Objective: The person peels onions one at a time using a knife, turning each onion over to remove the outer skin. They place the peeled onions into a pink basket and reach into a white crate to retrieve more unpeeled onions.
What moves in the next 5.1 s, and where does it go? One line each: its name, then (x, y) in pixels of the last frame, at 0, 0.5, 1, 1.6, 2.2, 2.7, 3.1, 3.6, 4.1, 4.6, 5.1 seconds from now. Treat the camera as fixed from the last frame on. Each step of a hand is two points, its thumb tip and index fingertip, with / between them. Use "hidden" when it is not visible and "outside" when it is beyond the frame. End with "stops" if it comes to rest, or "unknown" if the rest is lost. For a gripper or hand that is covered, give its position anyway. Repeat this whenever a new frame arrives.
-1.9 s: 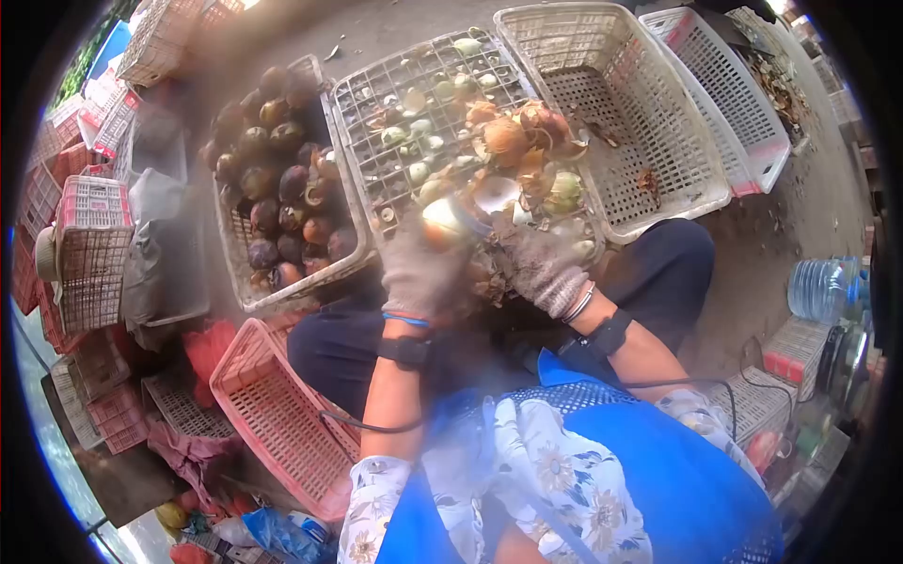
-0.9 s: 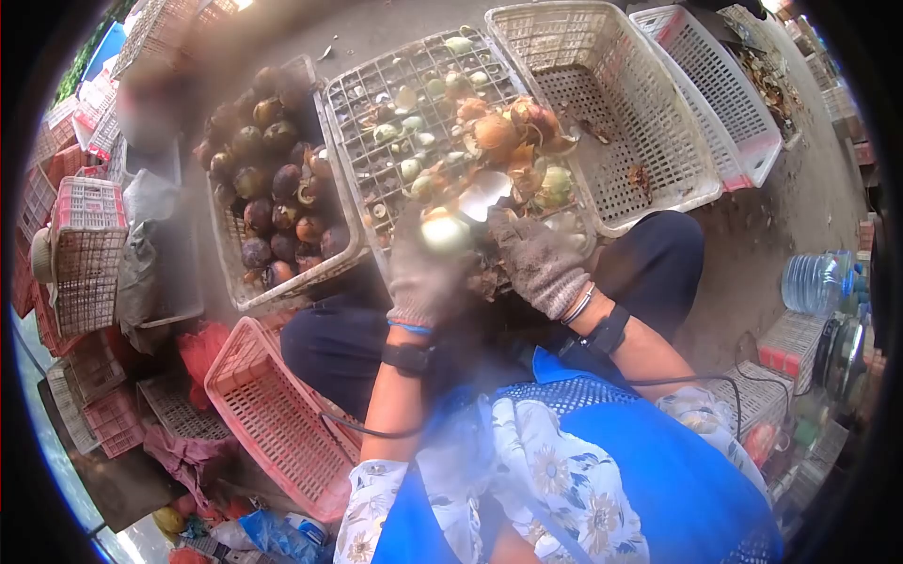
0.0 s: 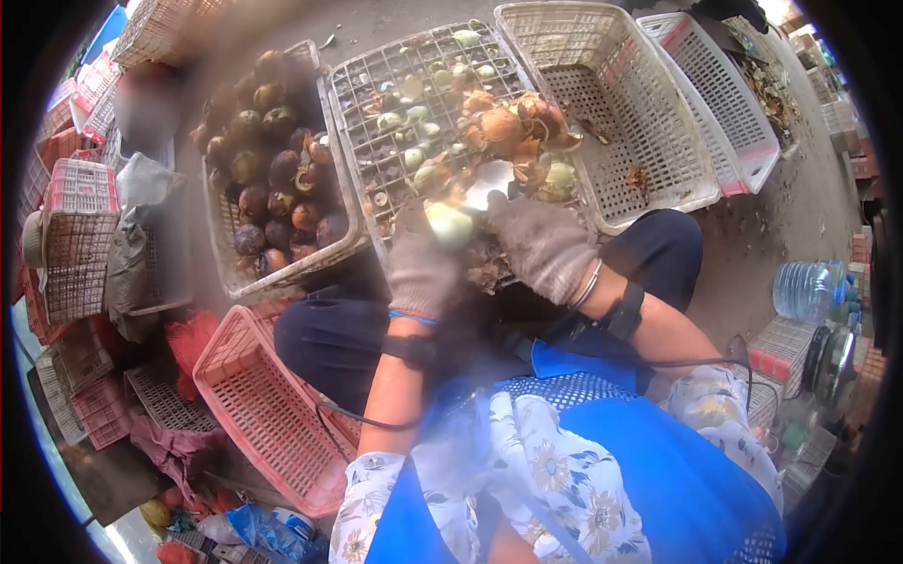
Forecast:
partly peeled yellow onion: (449, 223) (458, 219) (472, 219) (481, 216) (479, 214) (447, 227) (447, 226) (447, 211) (447, 226) (439, 233) (438, 215)
curved paring knife: hidden hidden hidden hidden hidden hidden (502, 214) (498, 221) (493, 229) (489, 236) (502, 201)
left hand: (462, 249)/(422, 203) (466, 238)/(430, 192) (475, 240)/(452, 190) (483, 247)/(463, 191) (489, 243)/(457, 194) (470, 253)/(434, 219) (470, 260)/(428, 221) (470, 245)/(439, 204) (470, 253)/(430, 204) (463, 266)/(420, 210) (480, 232)/(441, 193)
right hand: (511, 227)/(509, 210) (502, 228)/(496, 209) (522, 223)/(519, 210) (526, 235)/(522, 222) (521, 240)/(522, 232) (493, 235)/(486, 216) (526, 250)/(527, 227) (493, 243)/(497, 205) (509, 245)/(505, 198) (510, 263)/(505, 241) (517, 233)/(523, 190)

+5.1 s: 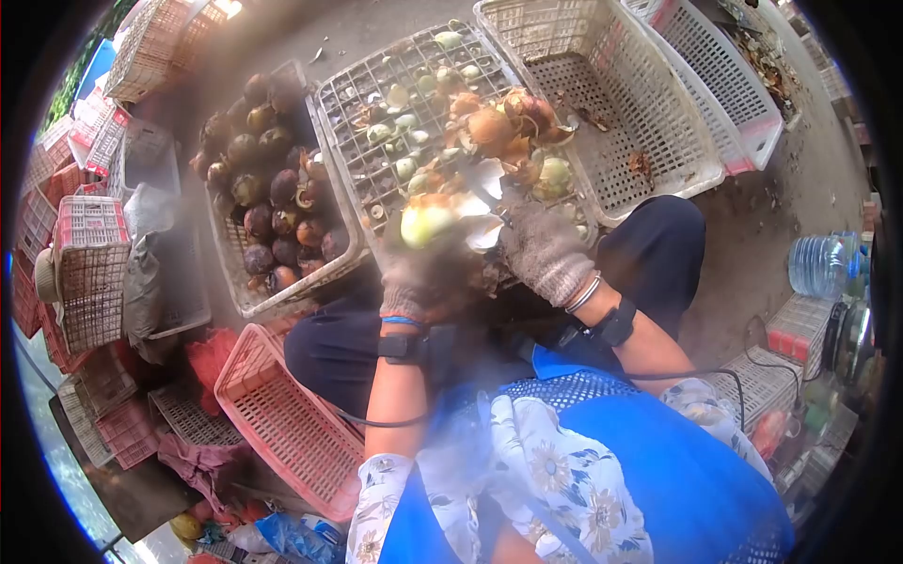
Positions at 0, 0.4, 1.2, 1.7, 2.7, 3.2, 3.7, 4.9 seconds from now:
partly peeled yellow onion: (427, 226) (432, 221) (446, 234) (440, 245) (423, 231) (439, 237) (427, 241) (402, 236)
curved paring knife: (492, 204) (444, 219) (492, 200) (494, 172) (480, 199) (495, 114) (397, 188) (465, 217)
left hand: (470, 240)/(431, 203) (472, 229)/(429, 200) (476, 257)/(435, 212) (469, 265)/(416, 221) (461, 247)/(403, 217) (459, 260)/(407, 208) (461, 258)/(405, 204) (385, 239)/(412, 222)
right hand: (510, 236)/(513, 192) (485, 243)/(475, 203) (507, 233)/(513, 208) (505, 201)/(514, 187) (501, 230)/(506, 214) (486, 166)/(493, 152) (432, 227)/(435, 208) (480, 229)/(486, 203)

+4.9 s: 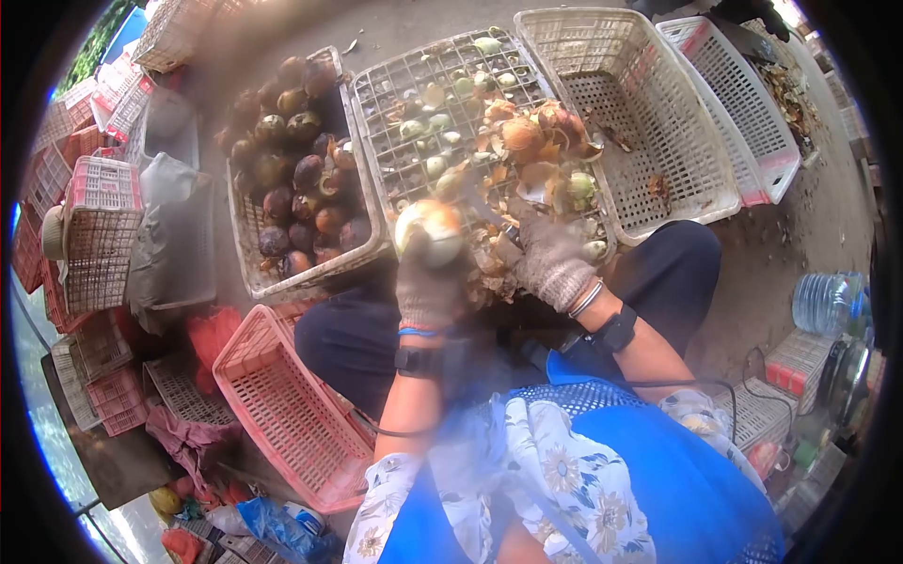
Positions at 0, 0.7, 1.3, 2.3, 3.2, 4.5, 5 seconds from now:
partly peeled yellow onion: (429, 233) (417, 234) (422, 228) (468, 242) (434, 239) (456, 246) (445, 246)
curved paring knife: (494, 220) (462, 259) (476, 247) hidden (477, 260) (501, 233) (508, 258)
left hand: (412, 233)/(439, 220) (420, 226)/(422, 215) (440, 235)/(426, 217) (465, 236)/(452, 206) (440, 249)/(436, 225) (466, 251)/(456, 228) (457, 252)/(446, 221)
right hand: (507, 233)/(515, 209) (493, 285)/(486, 248) (506, 272)/(501, 234) (487, 235)/(474, 193) (509, 290)/(514, 263) (520, 260)/(526, 239) (531, 291)/(545, 268)

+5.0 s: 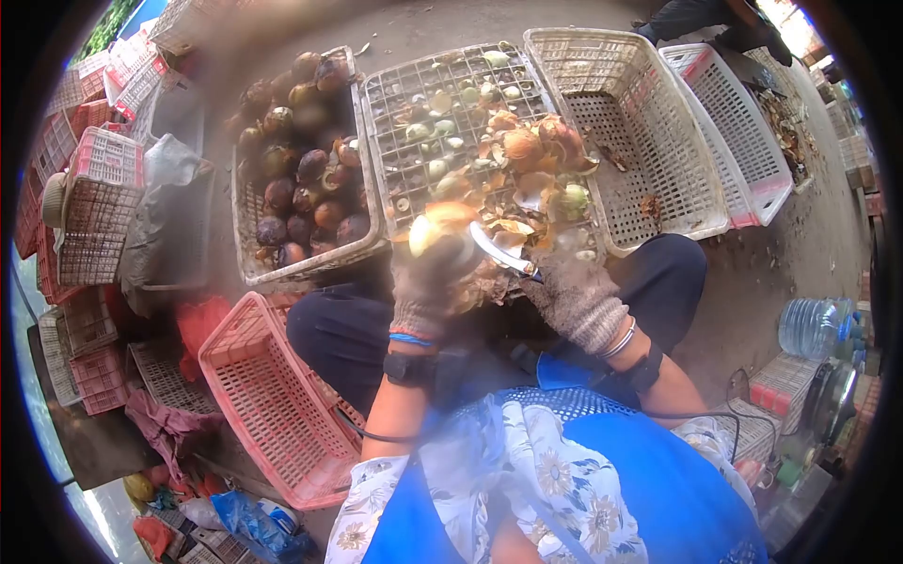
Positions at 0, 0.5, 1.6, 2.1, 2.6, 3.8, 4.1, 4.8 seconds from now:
partly peeled yellow onion: (444, 238) (445, 239) (498, 260) (485, 257) (464, 245) (481, 252) (472, 244) (457, 250)
curved paring knife: (502, 255) (496, 256) hidden (474, 274) (529, 220) (537, 218) (490, 275) (474, 273)
left hand: (456, 244)/(446, 216) (456, 248)/(445, 221) (510, 271)/(488, 234) (516, 278)/(497, 240) (487, 268)/(470, 229) (490, 275)/(477, 227) (489, 289)/(480, 239) (477, 283)/(444, 233)
right hand: (523, 287)/(537, 268) (518, 284)/(527, 260) (535, 215)/(536, 208) (521, 268)/(510, 242) (538, 246)/(543, 224) (531, 245)/(532, 215) (527, 288)/(524, 264) (512, 279)/(511, 267)

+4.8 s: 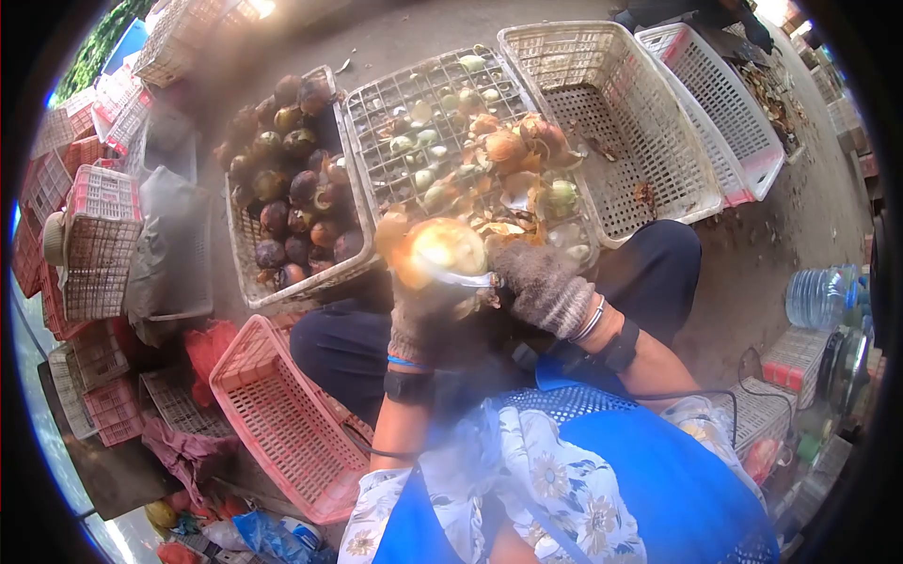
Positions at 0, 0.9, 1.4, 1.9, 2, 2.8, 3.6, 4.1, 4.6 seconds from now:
partly peeled yellow onion: (446, 258) (437, 257) (427, 252) (463, 247) (462, 243) (440, 241) (429, 234) (453, 243) (470, 233)
curved paring knife: (463, 279) (507, 251) (490, 255) (506, 210) (506, 212) (504, 184) (474, 252) (485, 230) (514, 198)
left hand: (469, 289)/(431, 243) (446, 280)/(418, 240) (440, 278)/(417, 234) (492, 275)/(436, 223) (491, 270)/(439, 219) (471, 260)/(435, 221) (456, 246)/(431, 214) (467, 266)/(440, 221) (482, 265)/(459, 219)
right hand: (501, 282)/(499, 270) (515, 264)/(517, 253) (503, 268)/(508, 261) (485, 266)/(484, 259) (486, 264)/(488, 252) (521, 217)/(531, 190) (487, 271)/(500, 254) (480, 250)/(485, 234) (497, 219)/(511, 200)

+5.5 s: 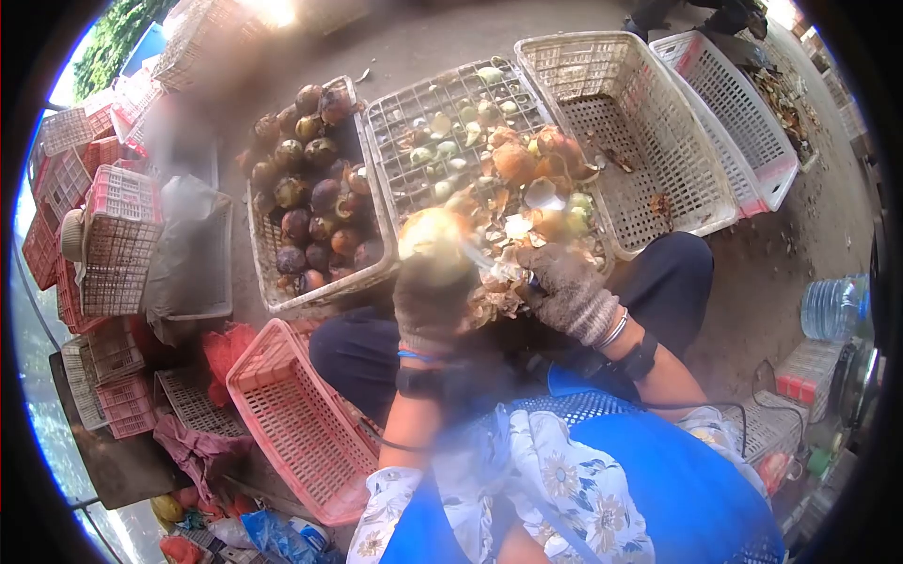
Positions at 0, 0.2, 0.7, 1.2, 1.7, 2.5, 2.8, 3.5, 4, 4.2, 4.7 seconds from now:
partly peeled yellow onion: (435, 244) (445, 247) (454, 250) (467, 259) (463, 260) (471, 266) (457, 258) (453, 248) (464, 249) (468, 249) (475, 253)
curved paring knife: (494, 266) (514, 233) (529, 182) (537, 178) (518, 197) (555, 194) (535, 216) (492, 266) (509, 265) (511, 258) (512, 257)
left hand: (420, 265)/(434, 237) (433, 259)/(447, 233) (465, 266)/(462, 237) (462, 261)/(478, 246) (463, 273)/(467, 248) (491, 291)/(464, 241) (487, 274)/(445, 239) (471, 273)/(459, 237) (487, 267)/(464, 232) (491, 261)/(464, 221) (486, 268)/(468, 233)
right hand: (522, 285)/(520, 253) (501, 271)/(513, 235) (522, 215)/(528, 195) (523, 245)/(512, 229) (529, 234)/(539, 212) (558, 216)/(571, 202) (535, 279)/(549, 258) (524, 290)/(519, 273) (509, 289)/(516, 286) (512, 290)/(514, 297) (515, 289)/(514, 297)

